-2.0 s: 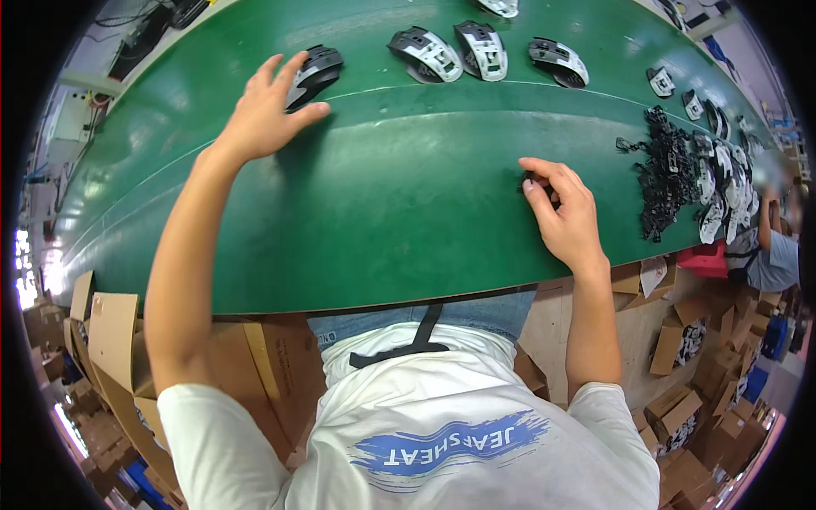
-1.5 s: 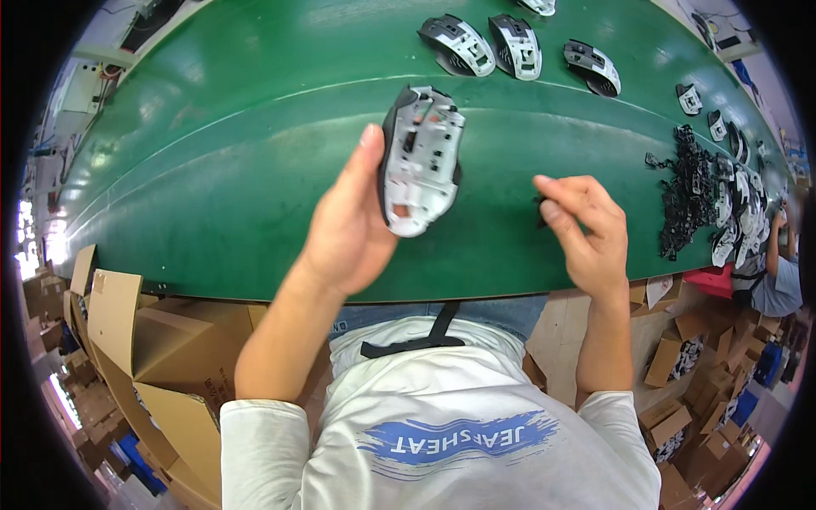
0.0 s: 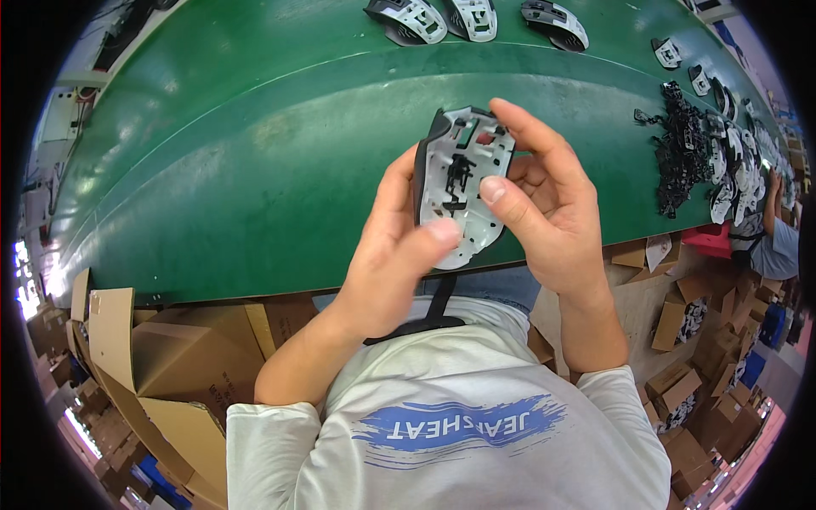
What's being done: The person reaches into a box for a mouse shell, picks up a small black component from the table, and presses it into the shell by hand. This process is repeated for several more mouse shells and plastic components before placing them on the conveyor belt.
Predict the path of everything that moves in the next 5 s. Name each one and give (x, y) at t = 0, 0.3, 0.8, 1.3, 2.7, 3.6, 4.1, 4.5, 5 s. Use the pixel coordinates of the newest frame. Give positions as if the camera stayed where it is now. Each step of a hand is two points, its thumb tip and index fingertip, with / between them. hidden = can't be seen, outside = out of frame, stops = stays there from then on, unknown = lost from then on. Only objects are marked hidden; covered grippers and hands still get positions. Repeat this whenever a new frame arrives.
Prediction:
black and white mouse shell: (464, 186) (448, 189) (435, 197) (409, 220) hidden hidden hidden hidden hidden
black and white mouse shell: (408, 18) (408, 18) (408, 18) (408, 18) (408, 18) (408, 18) (358, 57) (418, 180) (435, 196)
small black plastic component: (458, 181) (444, 189) (434, 194) (414, 222) hidden hidden hidden hidden hidden
small black plastic component: hidden hidden hidden hidden (509, 112) (501, 139) (467, 175) (429, 184) (437, 192)
left hand: (417, 193)/(444, 145) (431, 208)/(425, 155) (418, 215)/(411, 163) (385, 236)/(391, 178) (85, 357)/(73, 343) (336, 10)/outside (306, 60)/(350, 22) (364, 198)/(419, 111) (417, 225)/(438, 126)
right hand: (484, 192)/(487, 116) (463, 207)/(471, 122) (450, 209)/(450, 128) (528, 205)/(530, 116) (510, 115)/(517, 108) (513, 144)/(509, 130) (485, 172)/(483, 138) (447, 170)/(461, 136) (447, 188)/(451, 159)

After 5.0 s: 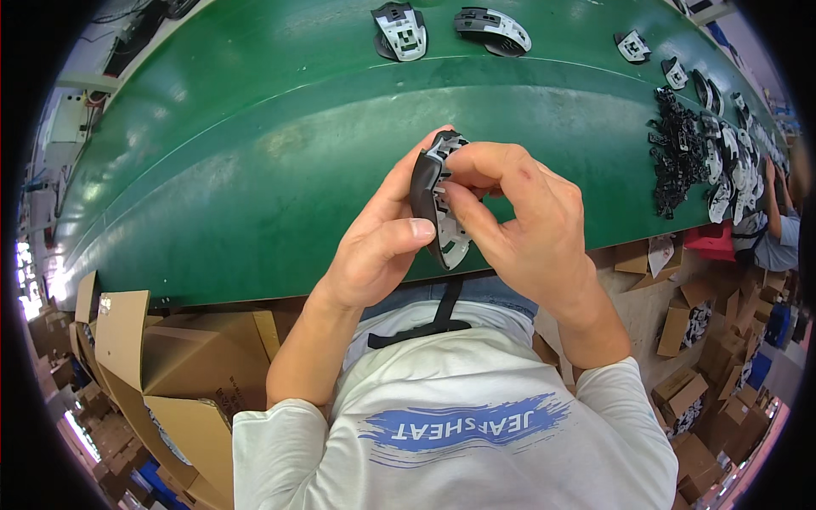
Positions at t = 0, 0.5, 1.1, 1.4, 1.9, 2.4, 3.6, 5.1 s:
black and white mouse shell: (440, 198) (456, 204) (446, 191) (451, 190) (464, 183) (456, 189) (458, 201) (157, 461)
small black plastic component: (442, 194) (451, 198) (439, 193) (444, 191) (458, 186) (451, 189) (453, 197) hidden
left hand: (425, 224)/(442, 135) (416, 216)/(443, 145) (427, 216)/(421, 167) (430, 214)/(426, 171) (438, 211)/(435, 165) (436, 205)/(432, 167) (444, 223)/(441, 169) (148, 454)/(147, 458)
right hand: (451, 191)/(454, 163) (476, 193)/(477, 132) (456, 212)/(465, 135) (459, 210)/(466, 134) (467, 206)/(493, 126) (463, 208)/(482, 131) (461, 230)/(475, 115) (653, 144)/(652, 118)

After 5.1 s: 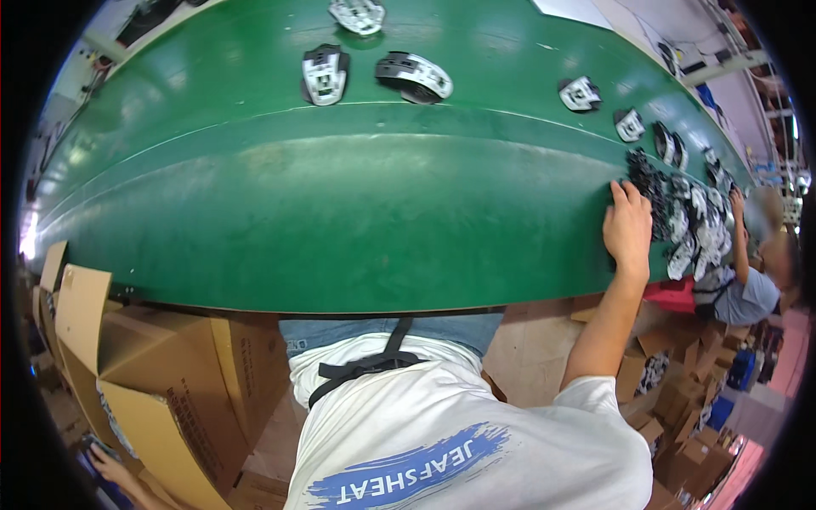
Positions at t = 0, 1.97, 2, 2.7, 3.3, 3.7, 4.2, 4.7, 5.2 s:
black and white mouse shell: (324, 74) (378, 122) (378, 127) (436, 181) (403, 234) (420, 240) (417, 247) (418, 227) (400, 218)
small black plastic component: hidden (483, 200) (488, 203) (454, 217) (408, 237) (418, 238) (417, 242) (419, 225) (396, 220)
left hand: (89, 440)/(87, 444) (375, 122)/(351, 79) (376, 129)/(358, 85) (453, 248)/(411, 134) (354, 222)/(404, 186) (382, 226)/(425, 201) (375, 230)/(424, 207) (403, 244)/(403, 198) (385, 232)/(380, 192)
right hand: (616, 205)/(619, 181) (483, 203)/(487, 192) (488, 204)/(490, 195) (472, 191)/(464, 177) (422, 241)/(434, 236) (434, 246)/(443, 240) (448, 257)/(439, 219) (432, 237)/(441, 174) (410, 237)/(414, 168)

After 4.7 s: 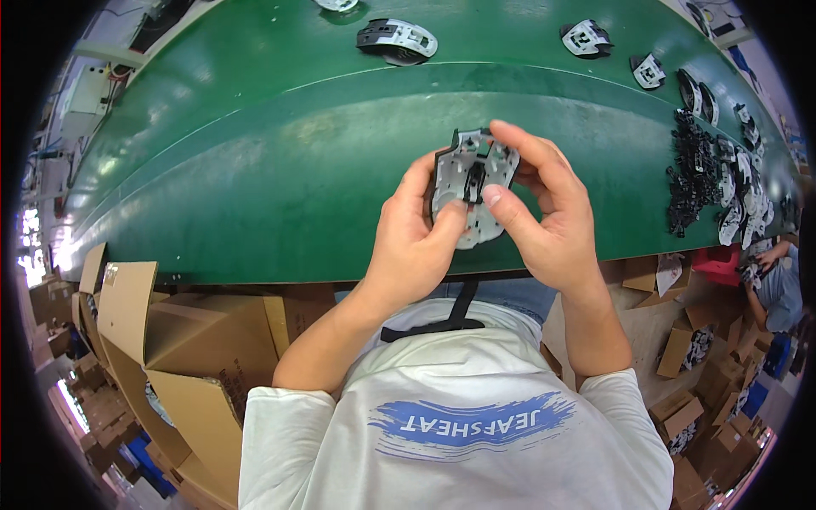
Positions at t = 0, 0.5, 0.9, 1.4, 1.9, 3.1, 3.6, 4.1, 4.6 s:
black and white mouse shell: (473, 186) (451, 181) (435, 186) (140, 383) (161, 383) hidden hidden hidden hidden
black and white mouse shell: (338, 4) (338, 4) (338, 4) (338, 4) (338, 4) (412, 48) (464, 149) (500, 187) (496, 182)
small black plastic component: (474, 182) (450, 180) (439, 182) hidden hidden hidden hidden hidden hidden
small black plastic component: hidden hidden hidden hidden (606, 142) (549, 156) (521, 161) (547, 131) (513, 142)
left hand: (459, 203)/(456, 156) (440, 193)/(431, 153) (429, 197)/(422, 155) (127, 397)/(118, 358) (163, 405)/(150, 397) (353, 20)/(443, 22) (478, 173)/(476, 112) (447, 165)/(474, 137) (467, 206)/(469, 127)
right hand: (489, 194)/(493, 127) (465, 196)/(464, 124) (452, 200)/(454, 123) (661, 173)/(677, 151) (610, 147)/(609, 129) (558, 165)/(565, 147) (526, 179)/(539, 156) (546, 157)/(566, 136) (528, 156)/(528, 135)

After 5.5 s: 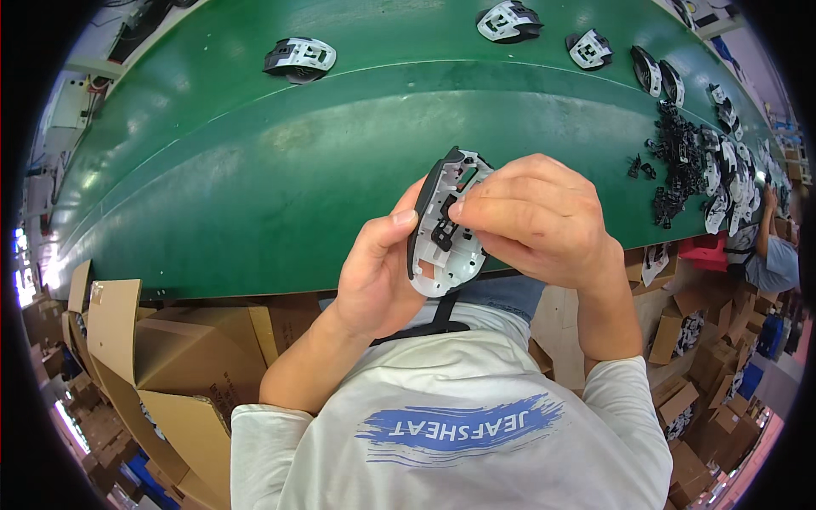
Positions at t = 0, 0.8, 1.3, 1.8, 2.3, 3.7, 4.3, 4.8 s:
black and white mouse shell: (449, 222) (454, 217) (452, 218) (450, 230) (445, 214) (306, 270) (157, 443) hidden
small black plastic component: (446, 223) (454, 212) (449, 218) (450, 226) (444, 212) (322, 274) hidden hidden
small black plastic component: hidden hidden hidden hidden hidden hidden (564, 142) (571, 177)
left hand: (395, 215)/(458, 173) (422, 230)/(441, 153) (434, 249)/(434, 147) (401, 227)/(438, 164) (433, 235)/(432, 170) (301, 292)/(291, 226) (138, 443)/(140, 436) (69, 305)/(55, 285)
right hand: (480, 219)/(462, 208) (468, 206)/(472, 194) (487, 225)/(483, 210) (481, 207)/(478, 155) (472, 214)/(477, 161) (571, 173)/(583, 136) (572, 144)/(575, 145) (574, 177)/(578, 174)

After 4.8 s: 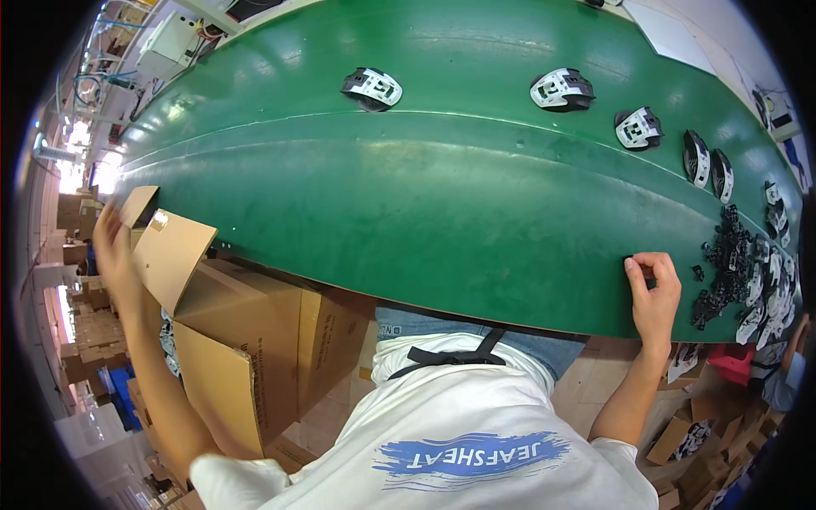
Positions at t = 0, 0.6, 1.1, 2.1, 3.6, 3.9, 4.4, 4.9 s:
black and white mouse shell: (371, 88) (407, 52) (549, 223) (533, 257) (542, 252) (531, 255) (524, 252) (473, 261)
small black plastic component: (631, 260) (585, 272) (576, 228) (549, 264) (545, 252) (535, 256) (521, 254) (488, 263)
left hand: (122, 223)/(113, 198) (391, 34)/(413, 31) (502, 196)/(558, 189) (488, 246)/(534, 193) (529, 283)/(534, 224) (518, 271)/(527, 228) (505, 268)/(505, 226) (477, 279)/(478, 227)
right hand: (633, 261)/(637, 259) (589, 278)/(592, 272) (587, 243)/(602, 240) (564, 275)/(577, 274) (561, 261)/(586, 206) (546, 273)/(572, 211) (531, 272)/(560, 207) (554, 311)/(577, 226)

